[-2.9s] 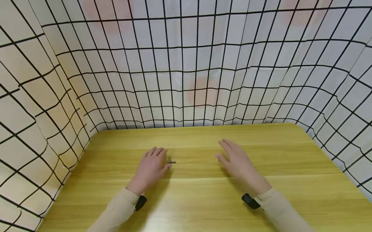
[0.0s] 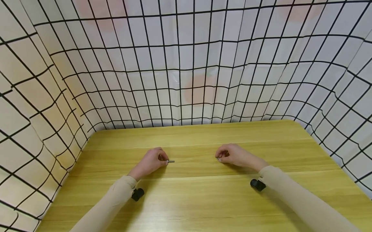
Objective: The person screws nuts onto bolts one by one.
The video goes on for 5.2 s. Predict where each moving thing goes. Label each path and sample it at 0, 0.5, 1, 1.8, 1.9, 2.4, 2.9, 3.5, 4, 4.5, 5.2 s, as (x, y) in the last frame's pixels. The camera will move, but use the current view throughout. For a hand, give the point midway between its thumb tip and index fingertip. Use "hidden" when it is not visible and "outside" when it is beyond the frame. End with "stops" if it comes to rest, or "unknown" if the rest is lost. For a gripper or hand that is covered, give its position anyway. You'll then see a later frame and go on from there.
small metal bolt: (170, 161) (170, 161) (170, 161) (172, 156) (172, 155) (172, 149) (174, 147) (180, 147) (182, 147) (185, 147) (186, 150)
small metal nut: (218, 158) (217, 158) (217, 157) (217, 154) (217, 154) (217, 152) (213, 149) (205, 146) (200, 146) (194, 147) (190, 149)
left hand: (176, 161) (176, 161) (175, 161) (176, 157) (176, 156) (177, 151) (180, 149) (184, 148) (186, 148) (189, 149) (190, 150)
right hand: (223, 158) (223, 158) (223, 157) (223, 155) (223, 155) (223, 153) (219, 149) (212, 146) (207, 146) (202, 147) (197, 149)

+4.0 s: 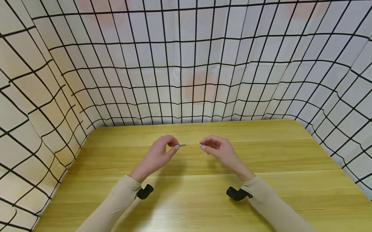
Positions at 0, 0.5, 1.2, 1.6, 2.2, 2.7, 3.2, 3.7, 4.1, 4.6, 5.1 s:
small metal nut: (201, 145) (195, 146) (191, 148) (190, 148) (190, 148) (190, 148) stops
right hand: (208, 145) (202, 146) (198, 148) (197, 148) (197, 148) stops

